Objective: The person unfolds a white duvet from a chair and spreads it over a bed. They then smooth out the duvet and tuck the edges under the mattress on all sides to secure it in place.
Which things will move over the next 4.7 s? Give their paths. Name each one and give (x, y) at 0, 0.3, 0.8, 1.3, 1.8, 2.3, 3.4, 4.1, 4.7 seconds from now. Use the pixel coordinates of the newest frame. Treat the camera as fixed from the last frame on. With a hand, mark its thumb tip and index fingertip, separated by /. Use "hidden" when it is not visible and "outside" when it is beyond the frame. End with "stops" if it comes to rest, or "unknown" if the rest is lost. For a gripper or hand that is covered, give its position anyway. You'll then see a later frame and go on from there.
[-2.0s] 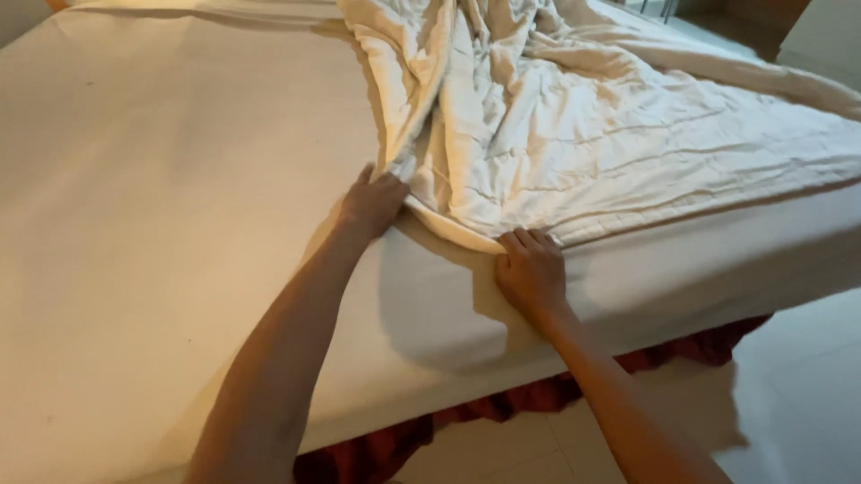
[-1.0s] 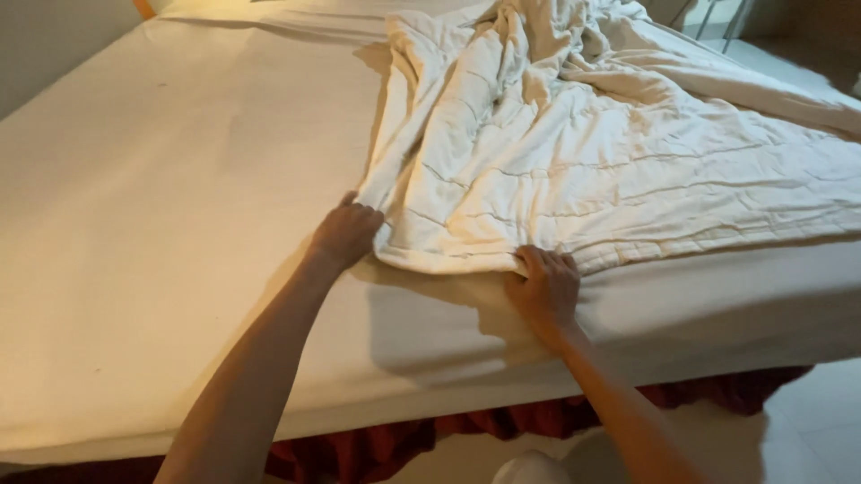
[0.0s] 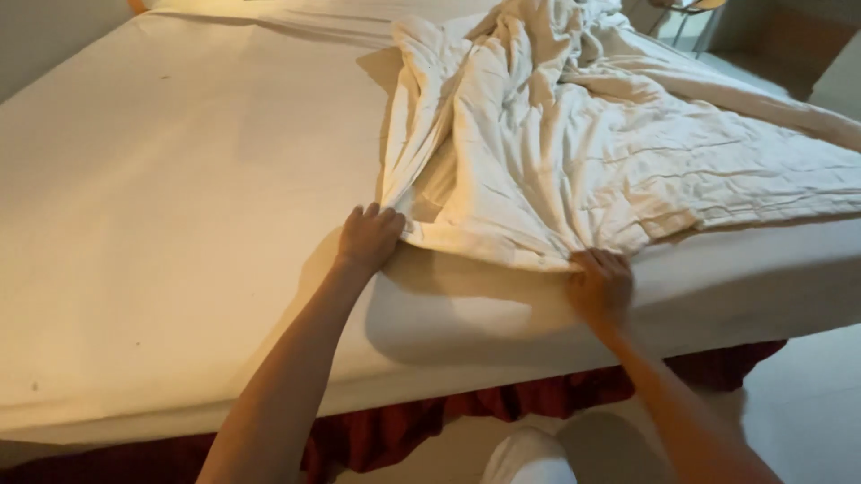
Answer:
white quilted duvet: (565, 114) (581, 120) (552, 181) (524, 132) (513, 113) (482, 97) (502, 130) (486, 148) (472, 198)
left hand: (394, 228)/(394, 227) (395, 249)/(397, 246) (394, 255)/(383, 246) (301, 237)/(300, 233) (340, 218)/(333, 214) (323, 192)/(320, 194) (360, 211)/(348, 221) (358, 227)/(337, 215) (329, 299)/(324, 293)
right hand: (591, 271)/(584, 259) (631, 294)/(623, 283) (435, 319)/(440, 292) (435, 274)/(446, 269) (356, 196)/(383, 183) (377, 220)/(383, 219) (393, 203)/(403, 204) (359, 213)/(370, 215) (357, 264)/(363, 274)

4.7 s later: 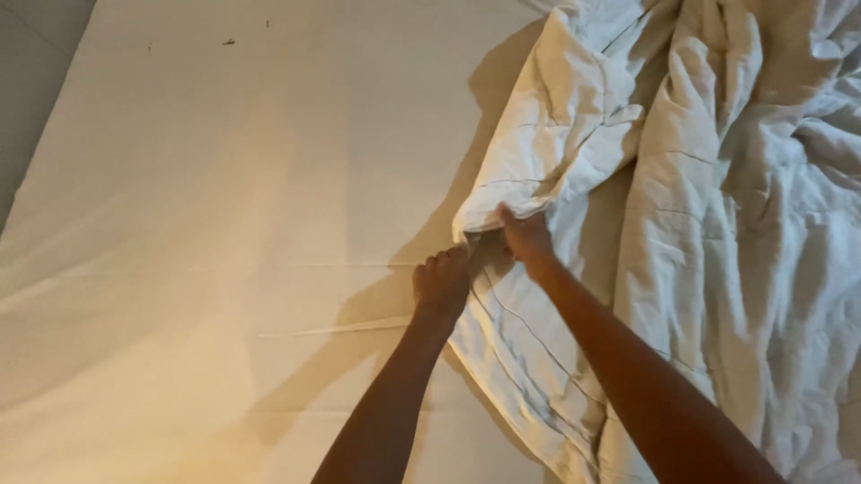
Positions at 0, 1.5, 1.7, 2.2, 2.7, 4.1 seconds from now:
white quilted duvet: (706, 188) (835, 211) outside outside outside outside
left hand: (457, 268)/(453, 258) (525, 162)/(520, 161) (592, 111)/(588, 110) (571, 203)/(560, 201) (471, 291)/(456, 289) (707, 139)/(705, 131)
right hand: (498, 213)/(501, 223) (630, 176)/(632, 159) (726, 137)/(732, 118) (656, 147)/(676, 129) (493, 206)/(497, 194) (772, 412)/(774, 418)

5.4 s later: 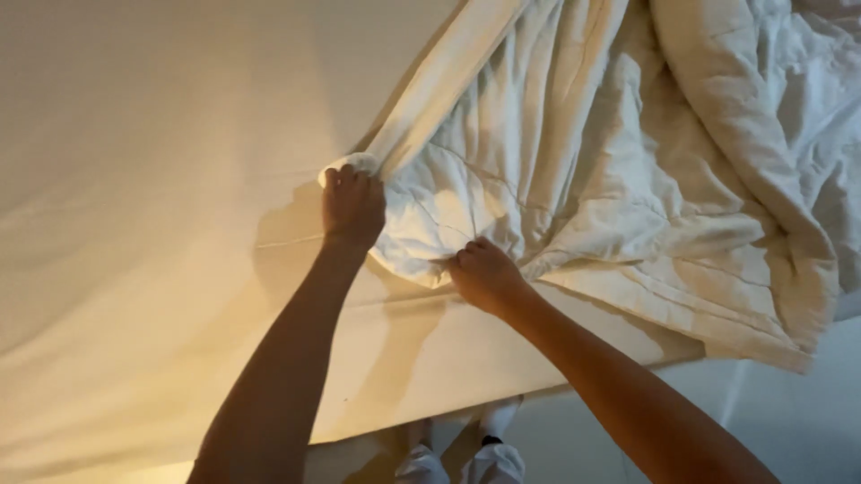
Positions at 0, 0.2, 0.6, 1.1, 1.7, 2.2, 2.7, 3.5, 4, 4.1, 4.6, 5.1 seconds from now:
white quilted duvet: (652, 128) (649, 124) (643, 97) (668, 101) (628, 94) (251, 188) stops
left hand: (377, 191)/(370, 187) (393, 199)/(386, 200) (383, 219)/(368, 223) (438, 291)/(432, 250) (487, 389)/(486, 384) (647, 414)/(634, 411) (765, 301)/(747, 284) (733, 107)/(702, 97) outside/(659, 3) outside outside outside
right hand: (459, 282)/(461, 274) (474, 272)/(472, 275) (509, 284)/(516, 273) (576, 302)/(569, 270) (655, 280)/(671, 233) (767, 309)/(768, 287) (840, 248)/(835, 227) (832, 77)/(811, 54) outside outside outside outside

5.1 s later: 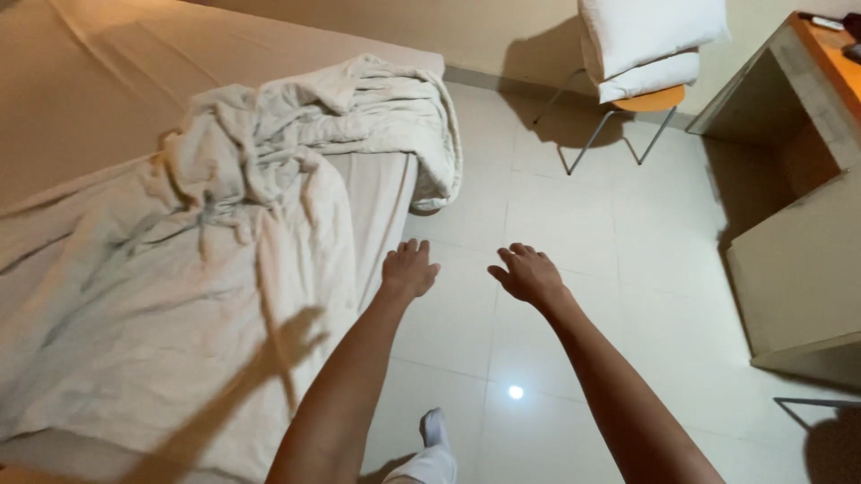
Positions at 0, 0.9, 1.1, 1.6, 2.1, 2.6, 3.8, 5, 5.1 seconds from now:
white quilted duvet: (215, 229) (215, 229) (215, 229) (215, 229) (215, 229) (215, 229) (232, 176) (145, 150) (145, 153)
left hand: (437, 264)/(423, 243) (451, 134)/(434, 124) (447, 111)/(429, 102) (416, 86)/(397, 82) (378, 81)/(357, 77) (364, 85)/(344, 92) (344, 144)/(339, 147) (245, 13)/(233, 16) (228, 7)/(217, 11)
right hand: (492, 269)/(503, 252) (511, 114)/(512, 109) (499, 89)/(499, 82) (454, 57)/(450, 50) (412, 38)/(406, 36) (370, 42)/(356, 44) (341, 94)/(329, 93) outside outside

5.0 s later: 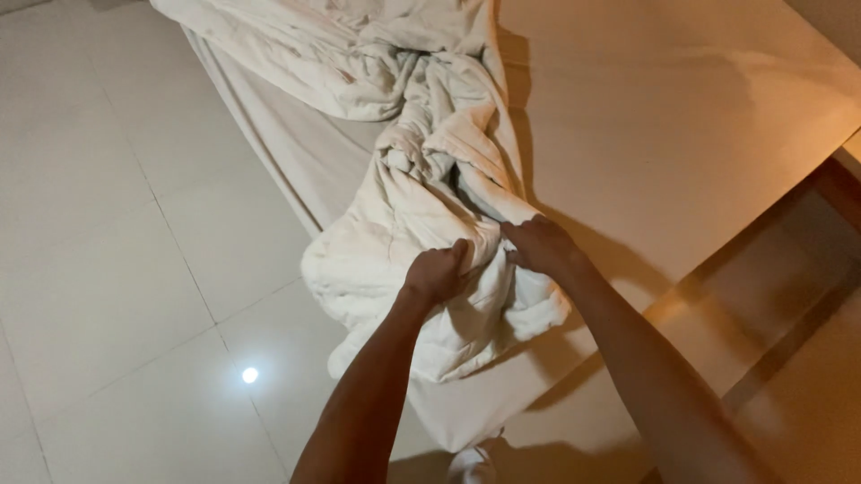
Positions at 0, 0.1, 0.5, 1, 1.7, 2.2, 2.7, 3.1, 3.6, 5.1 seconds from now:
white quilted duvet: (424, 155) (424, 155) (422, 148) (408, 126) (408, 126) (408, 126) (403, 111) (395, 108) (418, 105) (426, 146)
left hand: (472, 275)/(463, 253) (491, 257)/(478, 236) (543, 213)/(526, 187) (470, 269)/(453, 244) (480, 180)/(462, 165) (479, 142)/(460, 131) (461, 123)/(439, 121) (461, 120)/(453, 126) (515, 129)/(507, 129) (514, 193)/(504, 183)
right hand: (510, 258)/(508, 235) (528, 247)/(526, 224) (572, 202)/(568, 179) (520, 259)/(521, 245) (537, 155)/(541, 151) (512, 110)/(515, 103) (477, 92)/(489, 85) (464, 93)/(466, 91) (548, 91)/(557, 92) (569, 187)/(574, 173)

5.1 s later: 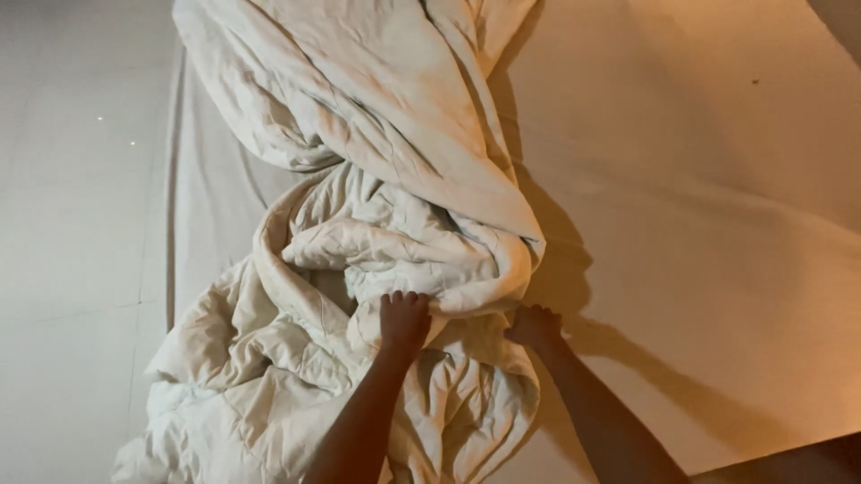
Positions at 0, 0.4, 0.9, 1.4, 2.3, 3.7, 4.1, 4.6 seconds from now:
white quilted duvet: (377, 222) (363, 232) (385, 253) (493, 283) (453, 290) (391, 235) (449, 253) (495, 286)
left hand: (427, 319)/(422, 303) (426, 320)/(418, 303) (501, 365)/(509, 319) (677, 395)/(671, 390) (676, 368)/(666, 348) (578, 314)/(568, 314) (756, 347)/(722, 333) (641, 313)/(597, 301)
right hand: (503, 332)/(519, 316) (502, 353)/(518, 341) (566, 355)/(581, 354) (796, 433)/(828, 436) (802, 372)/(811, 370) (538, 280)/(549, 283) (699, 281)/(705, 270) (793, 360)/(796, 346)

